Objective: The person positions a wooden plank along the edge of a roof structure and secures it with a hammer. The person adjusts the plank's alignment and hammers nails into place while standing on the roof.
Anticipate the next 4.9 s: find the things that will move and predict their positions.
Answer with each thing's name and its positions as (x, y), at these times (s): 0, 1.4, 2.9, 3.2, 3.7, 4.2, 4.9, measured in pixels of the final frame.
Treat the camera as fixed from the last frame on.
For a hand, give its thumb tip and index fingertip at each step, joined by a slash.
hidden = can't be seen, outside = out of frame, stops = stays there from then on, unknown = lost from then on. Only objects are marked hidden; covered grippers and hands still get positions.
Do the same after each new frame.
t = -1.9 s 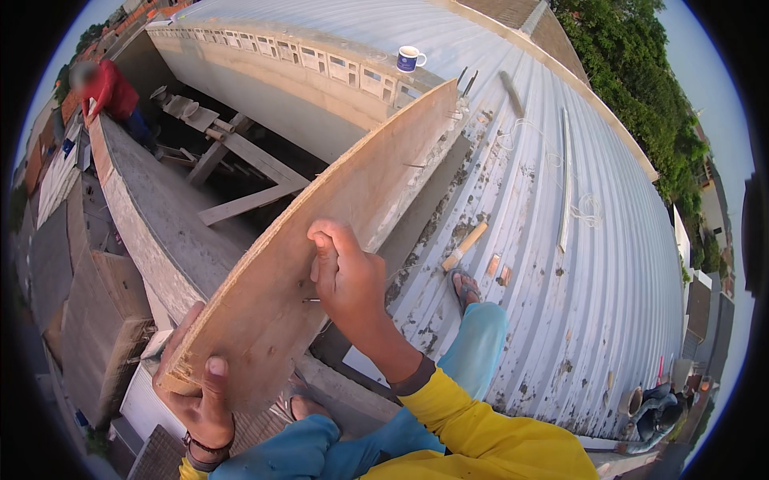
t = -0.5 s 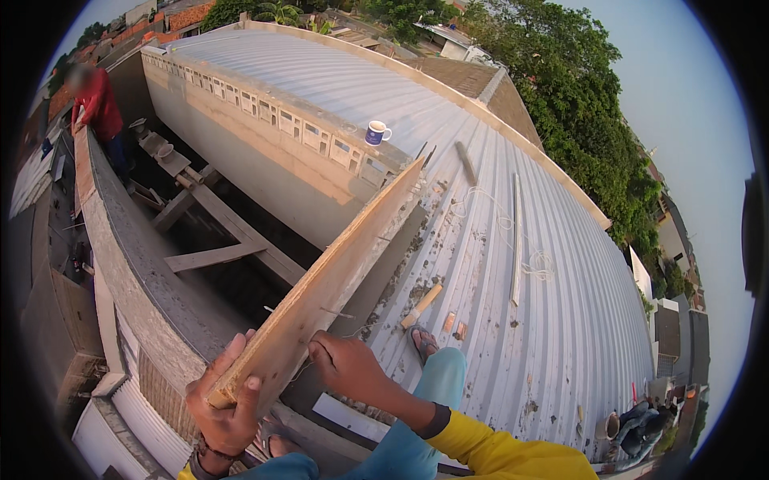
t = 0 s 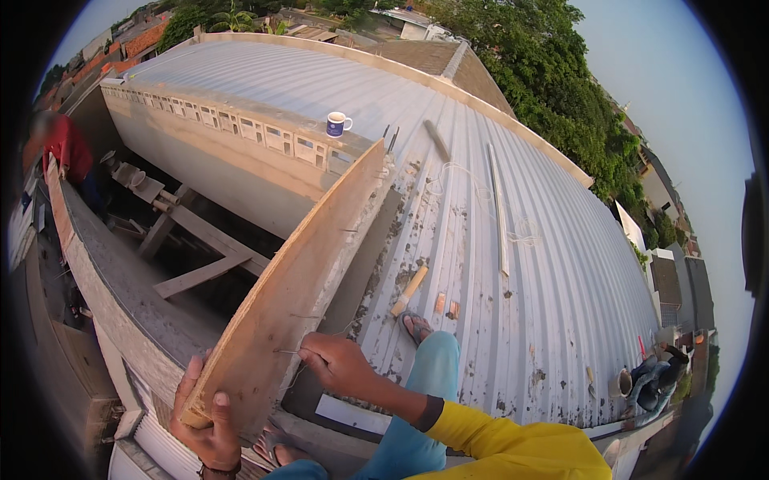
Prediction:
long plywood plank: (300, 270) (289, 292) (310, 330) (311, 336) (317, 322) (314, 313) (307, 301)
thin tie wire: (288, 352) (321, 350) hidden hidden hidden hidden hidden
left hand: (221, 395)/(192, 360) (212, 395)/(182, 359) (290, 444)/(292, 428) (306, 451)/(308, 431) (290, 439)/(292, 422) (282, 436)/(279, 415) (274, 425)/(270, 400)
right hand: (301, 355)/(308, 357) (342, 338)/(343, 347) (309, 362)/(302, 346) (307, 385)/(309, 359) (308, 357)/(299, 342) (316, 356)/(318, 349) (314, 335)/(315, 334)

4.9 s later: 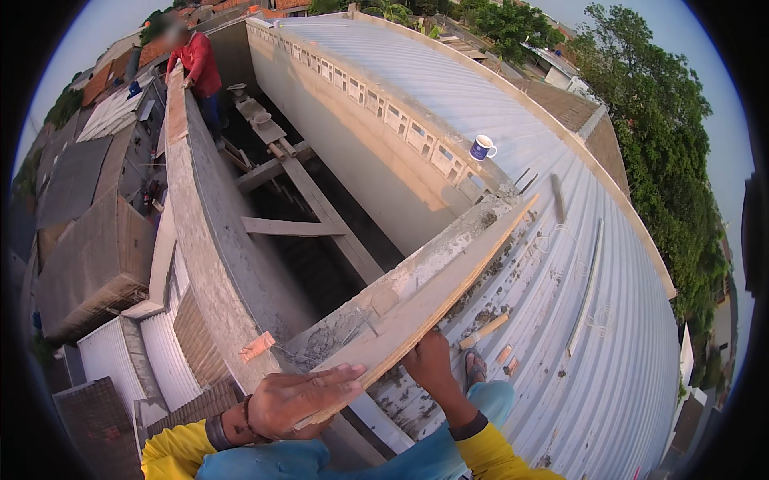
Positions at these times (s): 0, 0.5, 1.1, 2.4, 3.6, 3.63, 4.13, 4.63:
long plywood plank: (427, 306) (424, 302) (422, 313) (400, 314) (405, 342) (405, 342) (397, 331) (423, 320)
left hand: (340, 406)/(358, 385) (345, 415)/(363, 391) (355, 411)/(369, 377) (330, 387)/(340, 358) (338, 456)/(353, 412) (337, 452)/(350, 409) (330, 402)/(337, 375) (349, 416)/(364, 369)
right hand: (406, 338)/(406, 336) (397, 353)/(391, 333) (418, 335)/(417, 330) (405, 327)/(403, 329) (451, 323)/(448, 320) (451, 324)/(448, 322) (428, 317)/(432, 316) (426, 329)/(436, 323)

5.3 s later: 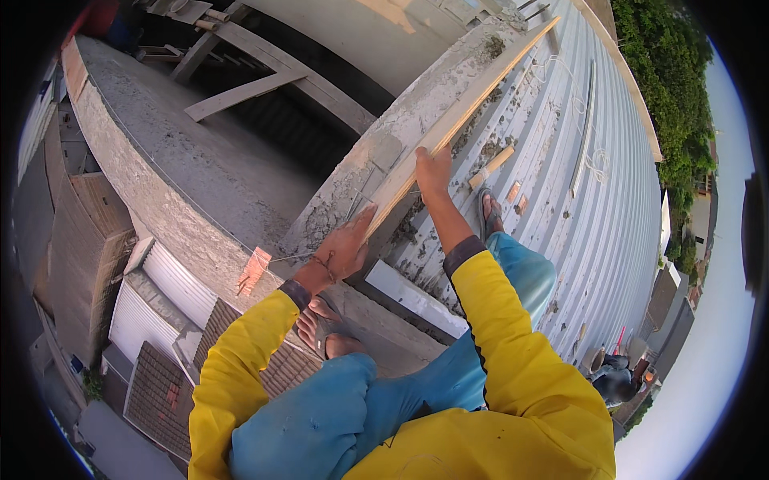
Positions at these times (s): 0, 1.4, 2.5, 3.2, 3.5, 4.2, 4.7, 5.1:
long plywood plank: (445, 132) (440, 149) (434, 129) (417, 137) (422, 137) (430, 132) (435, 129) (444, 121)
left hand: (360, 245)/(371, 202) (378, 245)/(377, 214) (349, 224)/(354, 196) (349, 221)/(348, 202) (349, 222)/(348, 201) stops
right hand: (418, 147)/(437, 138) (398, 206)/(400, 193) (375, 191)/(374, 179) (370, 197)/(391, 213) (400, 209)/(400, 218) (415, 145)/(429, 146) (407, 145)/(436, 139) (406, 145)/(437, 137)

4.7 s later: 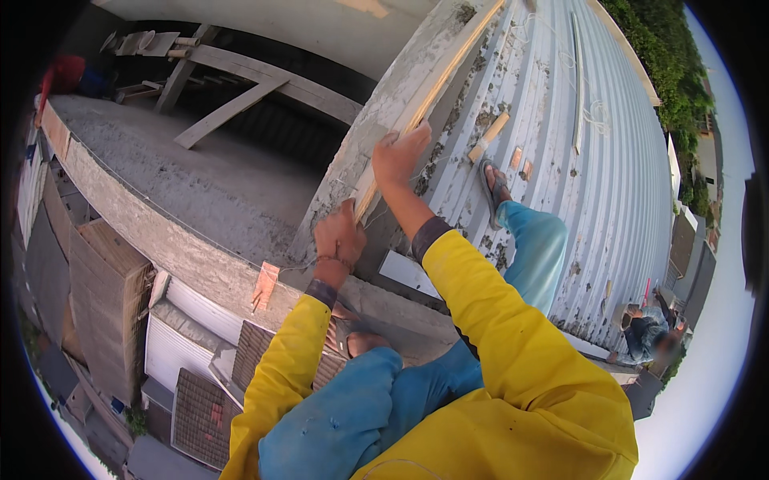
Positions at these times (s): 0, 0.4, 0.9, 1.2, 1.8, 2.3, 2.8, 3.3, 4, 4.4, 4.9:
long plywood plank: (421, 110) (428, 101) (431, 101) (441, 107) (428, 166) (412, 184) (413, 176) (419, 171) (415, 168) (430, 167) (420, 162)
left hand: (357, 221)/(352, 203) (358, 220)/(350, 199) (371, 228)/(357, 203) (393, 242)/(372, 215) (361, 264)/(342, 263) (356, 268)/(329, 271) (357, 264)/(328, 267) (355, 264)/(328, 267) (340, 255)/(322, 259) (350, 252)/(351, 266) (356, 248)/(370, 265)
right hand: (394, 133)/(424, 121) (394, 132)/(424, 118) (403, 137)/(435, 125) (422, 148)/(450, 136) (457, 194)/(461, 170) (456, 204)/(469, 187) (382, 228)/(372, 218) (375, 225)/(369, 217) (473, 244)/(481, 228) (416, 254)/(423, 228) (465, 147)/(480, 101)

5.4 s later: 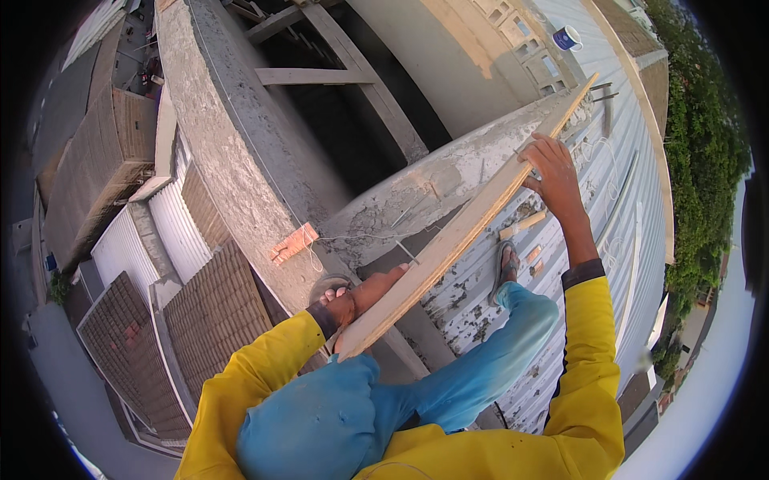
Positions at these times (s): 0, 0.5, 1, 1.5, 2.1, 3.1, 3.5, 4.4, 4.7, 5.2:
long plywood plank: (469, 222) (501, 240) (506, 278) (430, 230) (423, 298) (457, 298) (417, 281) (411, 273) (392, 277) (393, 266)
left hand: (406, 265)/(412, 285) (422, 270)/(420, 287) (393, 289)/(415, 315) (256, 187)/(298, 189) (290, 236)/(274, 260) (236, 265)/(233, 284) (226, 315)/(232, 327) (240, 303)/(248, 317) (215, 305)/(227, 319) (225, 294)/(234, 306)
right hand: (523, 181)/(525, 160) (573, 197)/(579, 183) (586, 261)/(621, 228) (562, 245)/(589, 232) (506, 280)/(534, 268) (554, 217)/(572, 226) (422, 233)/(456, 222) (420, 220)/(453, 212) (406, 221)/(441, 213) (403, 218)/(438, 209)

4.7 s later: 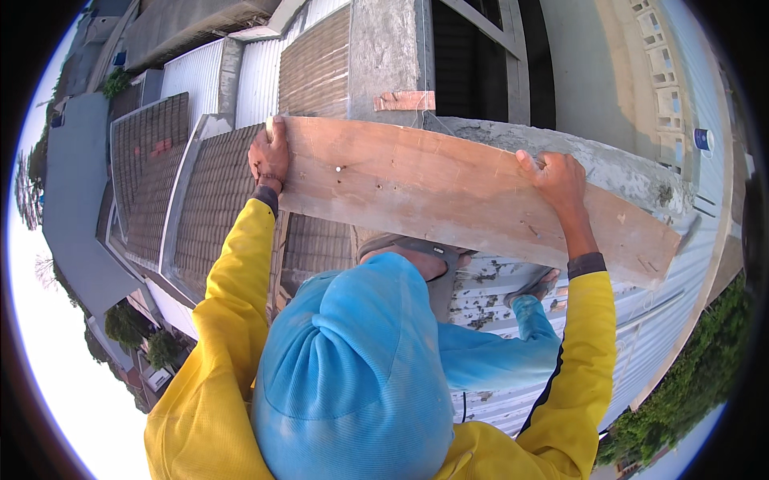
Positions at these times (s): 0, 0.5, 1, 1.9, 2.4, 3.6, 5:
long plywood plank: (471, 196) (476, 190) (480, 183) (439, 190) (413, 177) (422, 173) (469, 218)
left hand: (279, 117)/(278, 142) (295, 116)/(291, 138) (292, 125)/(291, 146) (187, 150)/(202, 161) (182, 161)/(190, 174) (196, 171)/(205, 186) (201, 127)/(215, 141)
right hand: (517, 156)/(546, 175) (516, 152)/(545, 170) (506, 143)/(537, 159) (414, 139)/(457, 144) (375, 132)/(392, 116) (570, 192)/(542, 203) (583, 275)/(571, 261)

